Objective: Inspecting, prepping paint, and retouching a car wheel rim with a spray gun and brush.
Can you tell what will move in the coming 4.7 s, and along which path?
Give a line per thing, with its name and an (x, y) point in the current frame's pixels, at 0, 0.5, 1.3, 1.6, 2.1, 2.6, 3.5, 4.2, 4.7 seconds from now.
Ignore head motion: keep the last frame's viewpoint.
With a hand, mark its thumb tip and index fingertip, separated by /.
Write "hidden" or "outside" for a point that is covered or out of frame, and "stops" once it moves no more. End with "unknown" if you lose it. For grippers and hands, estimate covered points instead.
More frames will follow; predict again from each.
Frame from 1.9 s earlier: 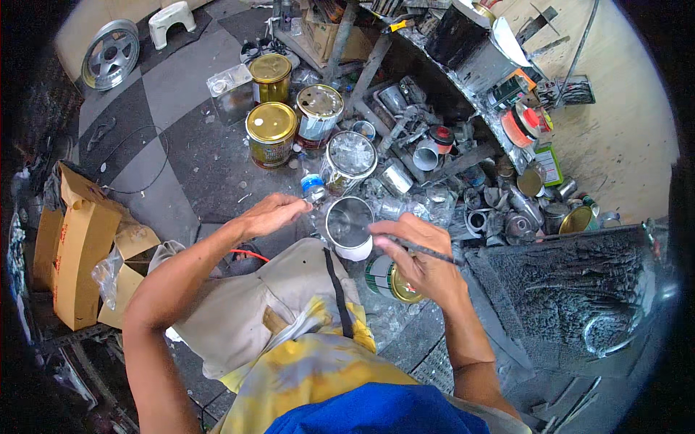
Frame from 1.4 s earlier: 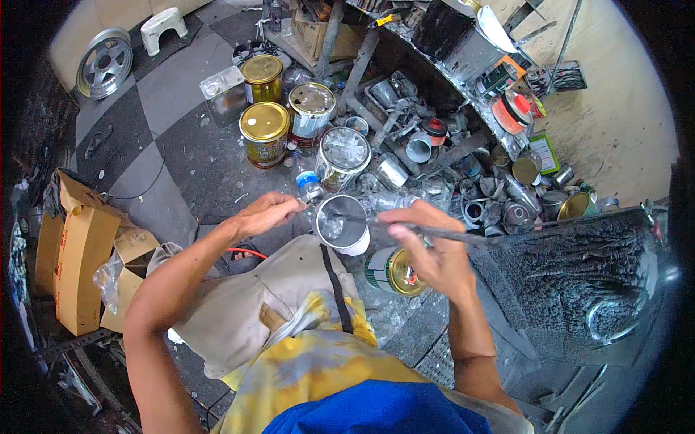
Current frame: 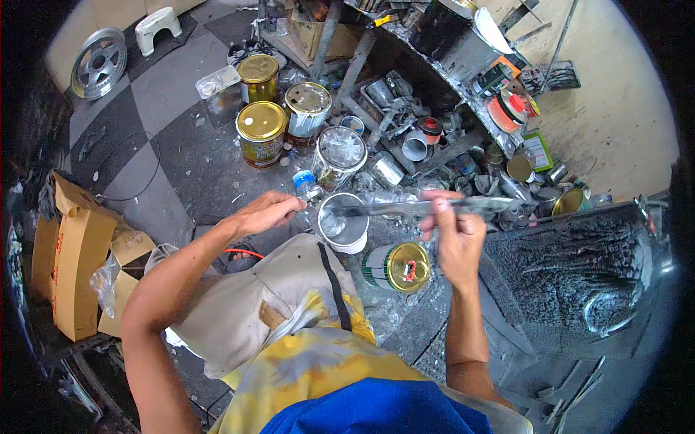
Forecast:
spray gun with metal cup: (329, 216) (309, 199) (262, 146) (265, 143) (246, 131) (253, 130) (257, 133) (265, 133) (254, 137)
long paint-crusted stirring stick: (432, 207) (347, 147) (276, 72) (282, 68) (249, 69) (259, 61) (265, 65) (276, 63) (263, 68)
gray paint-coated plastic mixing cup: (469, 54) (469, 54) (469, 54) (469, 54) (469, 54) (469, 54) (474, 57) (478, 64) (341, 194)
white paper cone strainer: (491, 30) (491, 30) (491, 30) (491, 30) (491, 30) (485, 31) (492, 37) (502, 36) (356, 163)
left hand: (299, 204)/(286, 222) (289, 197)/(283, 214) (247, 149)/(247, 169) (250, 145)/(251, 166) (235, 142)/(237, 165) (236, 134)/(238, 158) (239, 135)/(241, 158) (244, 136)/(245, 159) (237, 144)/(238, 164)
right hand: (433, 204)/(419, 201) (380, 178)/(392, 154) outside/(219, 433) outside (306, 278)/(280, 238) (506, 54)/(502, 48) (493, 65)/(495, 62) (502, 71)/(506, 66) (366, 201)/(369, 192)

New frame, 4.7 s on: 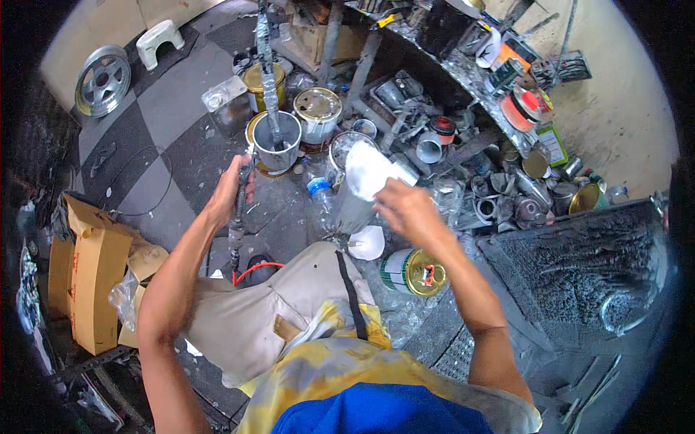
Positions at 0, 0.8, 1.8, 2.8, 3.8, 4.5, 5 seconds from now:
spray gun with metal cup: (265, 149) (266, 150) (287, 172) (318, 175) (310, 163) (304, 168) (297, 176)
long paint-crusted stirring stick: (268, 78) (272, 91) (305, 106) (420, 180) (490, 96) (457, 92) (457, 92)
gray paint-coated plastic mixing cup: (356, 204) (332, 209) stops
white paper cone strainer: (370, 171) (335, 197) (359, 195) (334, 201) stops
left hand: (248, 156)/(251, 177) (248, 161)/(250, 182) (265, 178)/(264, 199) (297, 180)/(291, 200) (290, 170)/(287, 186) (280, 172)/(276, 193) (273, 182)/(271, 201)
right hand: (382, 210)/(384, 200) (340, 222)/(339, 220) (374, 207)/(375, 205) (416, 176)/(418, 177) (483, 85)/(486, 71) (447, 149)/(443, 138) (344, 216)/(343, 211)

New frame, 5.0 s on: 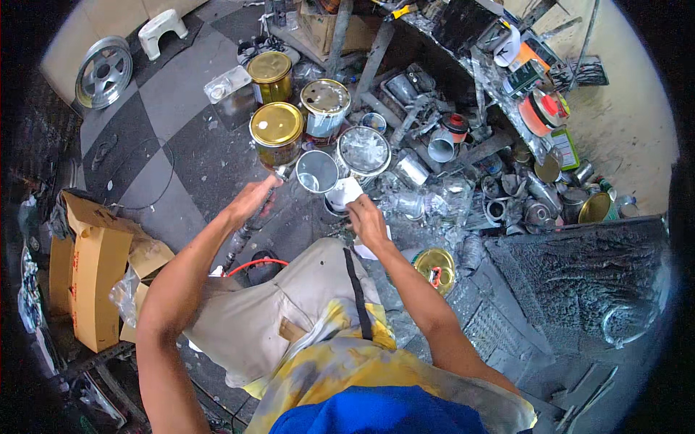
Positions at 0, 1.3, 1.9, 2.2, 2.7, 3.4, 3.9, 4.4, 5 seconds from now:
spray gun with metal cup: (304, 174) (296, 168) (289, 175) (288, 173) (285, 180) (286, 192) (291, 183) (296, 171) (291, 156)
white paper cone strainer: (344, 194) (565, 164) stops
left hand: (279, 179)/(277, 199) (271, 177)/(271, 196) (263, 185)/(267, 204) (268, 176)/(270, 202) (261, 190)/(261, 210) (263, 198)/(259, 217) (265, 191)/(262, 214) (272, 178)/(269, 203) (267, 167)/(270, 192)
right hand: (352, 214)/(351, 209) (420, 205)/(426, 201) (361, 203)/(365, 201) (368, 201)/(381, 206) (356, 196)/(368, 202) (350, 195)/(357, 195) (347, 196)/(348, 193) (355, 191)/(358, 188) (355, 188)/(359, 185)

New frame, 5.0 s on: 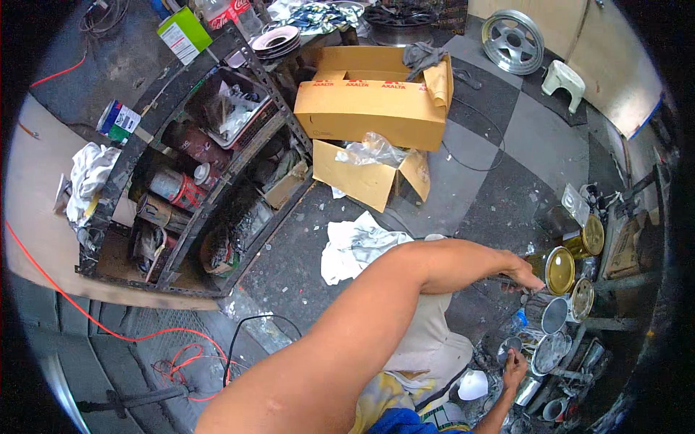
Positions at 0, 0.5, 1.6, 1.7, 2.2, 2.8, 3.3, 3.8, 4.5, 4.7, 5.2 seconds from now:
spray gun with metal cup: (549, 306) (540, 312) (519, 324) (520, 323) (527, 339) (529, 345) (528, 368) (515, 375) (483, 388) (477, 393) (466, 377)
gray paint-coated plastic mixing cup: (508, 350) (508, 350) (546, 370) (549, 369) (559, 372) (564, 375) (552, 411) (496, 426) (485, 424) stops
green and white can with gold top: (445, 419) (445, 419) (445, 419) (445, 419) (445, 419) (445, 419) (445, 419) (445, 419) (450, 427) (450, 429) (463, 429)
thin flat metal mixing ruler: hidden hidden (549, 378) (552, 378) (570, 376) (576, 377) (557, 418) hidden hidden hidden hidden
left hand: (538, 288)/(516, 294) (537, 298)/(513, 298) (517, 306)/(495, 301) (517, 306)/(495, 301) (526, 321)/(502, 316) (527, 328)/(503, 321) (528, 352)/(510, 345) (513, 361)/(498, 358) (491, 373)/(476, 364) (487, 378)/(477, 364) (478, 371)/(470, 347)
right hand: (512, 353)/(513, 354) (515, 368)/(515, 368) (519, 381)/(565, 363) (522, 384)/(569, 363) (535, 393)/(578, 360) (542, 398)/(583, 361) (526, 422)/(573, 408) (483, 423)/outside (423, 432)/outside (418, 432)/outside (438, 430)/(472, 426)

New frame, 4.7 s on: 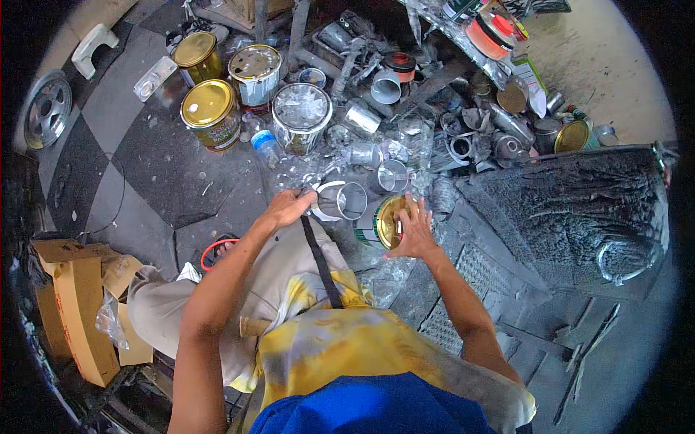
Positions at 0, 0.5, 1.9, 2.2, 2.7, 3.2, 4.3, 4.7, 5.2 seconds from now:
spray gun with metal cup: (338, 201) (318, 214) (345, 220) (343, 216) (324, 177) (314, 166) (333, 157) (343, 159) (338, 162)
green and white can with gold top: (388, 224) (382, 218) (414, 240) (409, 235) (375, 232) (378, 238) stops
thin flat metal mixing ruler: hidden hidden hidden hidden hidden hidden (409, 157) (363, 168) (368, 174)
left hand: (314, 195)/(301, 203) (307, 204)/(284, 209) (346, 206)/(319, 205) (342, 204)/(319, 209) (300, 176)/(302, 190) (291, 171)/(287, 188) (308, 157)/(302, 171) (316, 160)/(311, 172) (311, 162)/(308, 177)
right hand: (390, 257)/(398, 217) (381, 246)/(381, 205) (396, 252)/(393, 206) (400, 252)/(391, 207) (374, 249)/(395, 215) (413, 177)/(426, 174) (452, 153)/(447, 159) (358, 171)/(357, 163) (362, 176)/(362, 169)

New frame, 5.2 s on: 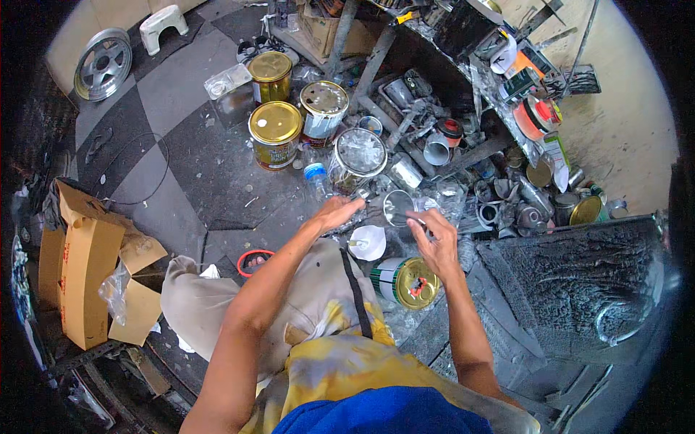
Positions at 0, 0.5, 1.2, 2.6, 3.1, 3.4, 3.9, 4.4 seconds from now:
spray gun with metal cup: (386, 207) (387, 208) (385, 208) (381, 207) (382, 205) (378, 190) (286, 124) (355, 128)
thin flat metal mixing ruler: (418, 222) (416, 222) (425, 221) (454, 210) (453, 217) (475, 215) (437, 228) hidden
left hand: (363, 202)/(355, 215) (363, 203)/(351, 219) (361, 207)/(357, 219) (358, 205)/(347, 218) (359, 205)/(349, 219) (354, 186)/(345, 201) (274, 113)/(264, 148) (343, 109)/(337, 160)
right hand: (413, 223)/(414, 217) (413, 229)/(414, 222) (421, 228)/(423, 228) (483, 219)/(484, 219) (476, 226)/(476, 230) (502, 228)/(493, 229) (438, 225)/(447, 224) (428, 201)/(453, 170)

